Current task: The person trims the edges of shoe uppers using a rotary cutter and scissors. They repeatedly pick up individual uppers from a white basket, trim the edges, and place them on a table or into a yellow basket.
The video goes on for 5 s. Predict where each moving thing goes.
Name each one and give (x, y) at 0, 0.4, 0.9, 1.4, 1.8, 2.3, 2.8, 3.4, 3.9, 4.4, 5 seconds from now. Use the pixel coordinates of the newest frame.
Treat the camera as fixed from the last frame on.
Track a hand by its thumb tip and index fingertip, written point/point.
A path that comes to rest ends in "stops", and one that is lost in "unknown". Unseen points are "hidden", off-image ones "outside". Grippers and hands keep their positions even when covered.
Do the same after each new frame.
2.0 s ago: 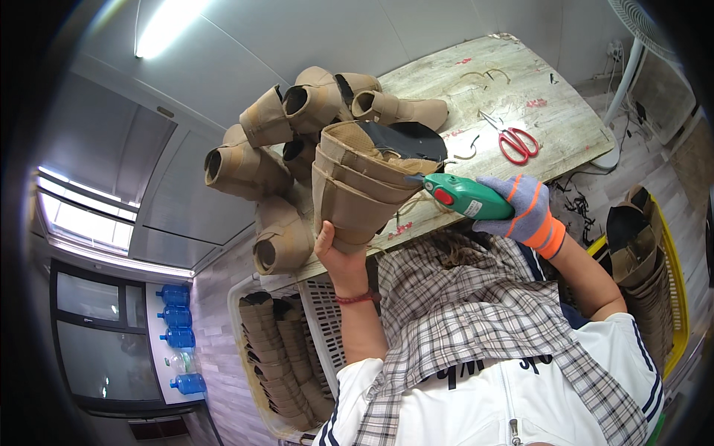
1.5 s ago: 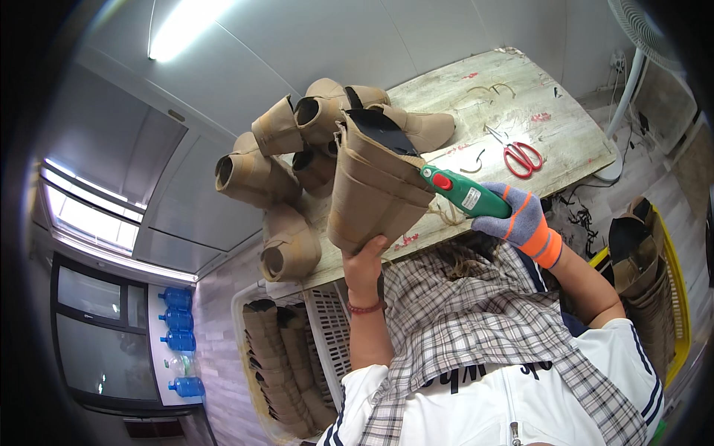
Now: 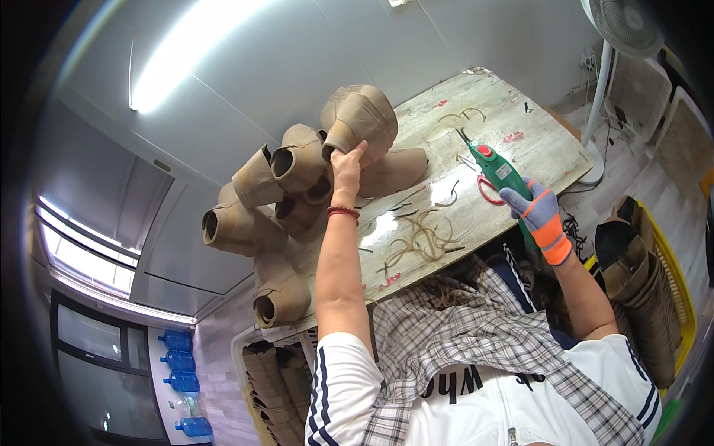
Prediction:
green electric cutter: (500, 173) (493, 178) (489, 175) (490, 178) (474, 207) (466, 216) (459, 216) (452, 204) (455, 192) (470, 170) (498, 171)
tan shoe upper: (368, 100) (370, 107) (370, 108) (427, 131) stops
tan shoe upper: (364, 109) (363, 113) (363, 113) (337, 112) (366, 178) (372, 190) (374, 189) (375, 180) (386, 154) (408, 133) (368, 118)
tan shoe upper: (355, 127) (350, 123) (351, 123) (323, 139) (353, 206) (365, 216) (367, 216) (369, 207) (378, 197) (391, 183) (356, 133)
left hand: (366, 141)/(360, 135) (355, 131)/(349, 124) (361, 140)/(352, 132) (293, 137)/(299, 125) (303, 207)/(315, 195) (323, 217)/(335, 207) (328, 215)/(340, 200) (368, 231)/(356, 209) (400, 237)/(394, 228) (391, 242)/(391, 217) (362, 143)/(355, 130)
right hand: (500, 192)/(505, 180) (493, 195)/(498, 182) (491, 195)/(497, 186) (490, 201)/(503, 175) (481, 234)/(492, 194) (474, 241)/(482, 203) (467, 242)/(474, 202) (457, 232)/(466, 199) (458, 219)/(469, 194) (473, 193)/(476, 185) (496, 191)/(502, 182)

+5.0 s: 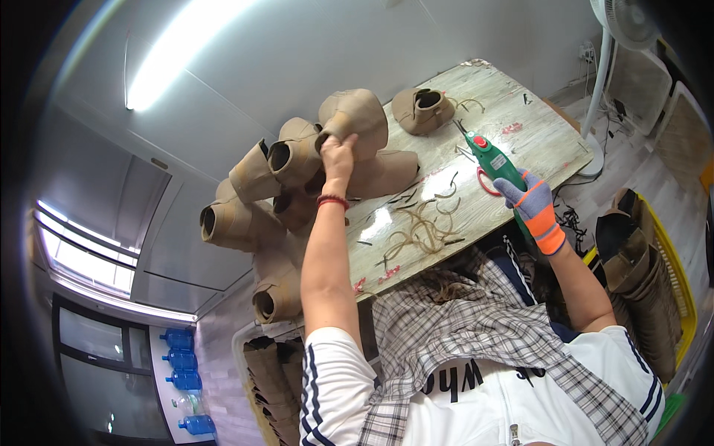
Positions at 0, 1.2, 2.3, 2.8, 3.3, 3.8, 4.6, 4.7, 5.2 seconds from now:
green electric cutter: (496, 164) (475, 203) (451, 200) (453, 206) (453, 187) (457, 184) (517, 147) (524, 147) (528, 148)
tan shoe upper: (363, 111) (394, 123) stops
tan shoe upper: (351, 127) (364, 185) (371, 177) (378, 178) (380, 175) (388, 181) (344, 119) (345, 113) (347, 122)
left hand: (357, 137)/(350, 124) (318, 187)/(328, 174) (362, 203)/(351, 181) (370, 204)/(357, 183) (401, 215)/(398, 209) (398, 241)/(402, 228) (345, 160)/(342, 154) (343, 146)/(342, 138) (329, 214)/(321, 201)
right hand: (494, 184)/(500, 175) (479, 228)/(489, 189) (456, 226)/(464, 197) (460, 234)/(465, 200) (458, 214)/(466, 197) (463, 203)/(470, 205) (513, 159)/(532, 146) (523, 159)/(537, 143) (504, 177)/(510, 160)

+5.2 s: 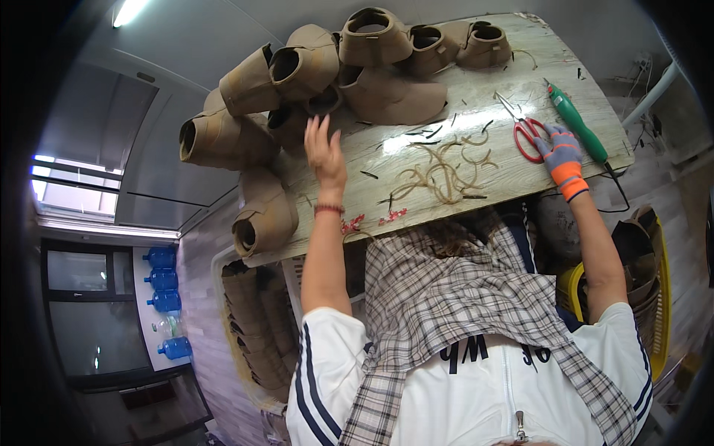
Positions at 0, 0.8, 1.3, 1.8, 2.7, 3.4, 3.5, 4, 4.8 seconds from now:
red-handled scissors: (523, 127) (552, 136) (555, 179) (574, 194) (489, 208) (451, 232) (444, 249) (431, 261) (409, 258)
tan shoe upper: (266, 216) (266, 216) (266, 216) (266, 216) (261, 224) (394, 278) (401, 280) (399, 279) (395, 279)
pile of trimmed scraps: (443, 171) (514, 192) (458, 249) (458, 249) (458, 249) hidden hidden hidden hidden
left hand: (336, 134)/(329, 118) (524, 164)/(508, 133) (425, 228)/(418, 210) (497, 203)/(499, 201) (258, 242)/(253, 241) (332, 288)/(342, 283) (343, 289)/(355, 283) (380, 272)/(381, 261) (372, 273)/(376, 257)
right hand: (537, 140)/(547, 124) (554, 141)/(563, 131) (548, 178)/(554, 172) (559, 197)/(568, 188) (496, 218)/(499, 198) (472, 240)/(472, 208) (469, 248)/(466, 226) (461, 258)/(455, 242) (442, 254)/(433, 236)

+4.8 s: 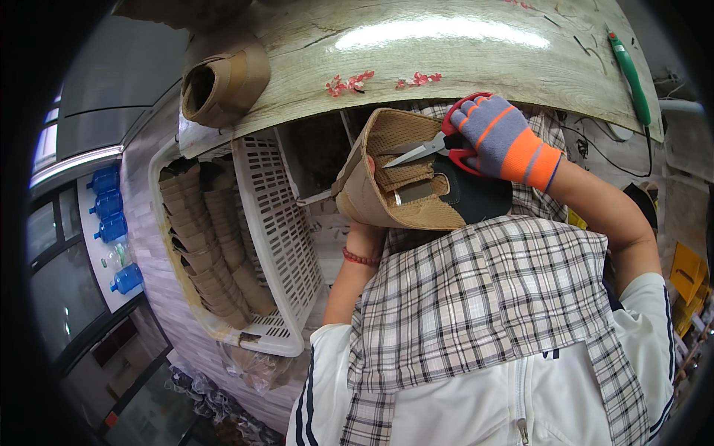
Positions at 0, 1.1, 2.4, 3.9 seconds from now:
red-handled scissors: (440, 144) (483, 175) (430, 189) (457, 179)
tan shoe upper: (407, 172) (404, 167) (400, 188) (406, 187)
left hand: (367, 160)/(372, 139) (366, 196)/(368, 181) (375, 220)/(374, 206) (364, 202)/(367, 188)
right hand: (465, 151)/(459, 124) (496, 184)/(496, 163) (449, 189)/(447, 173) (470, 194)/(485, 185)

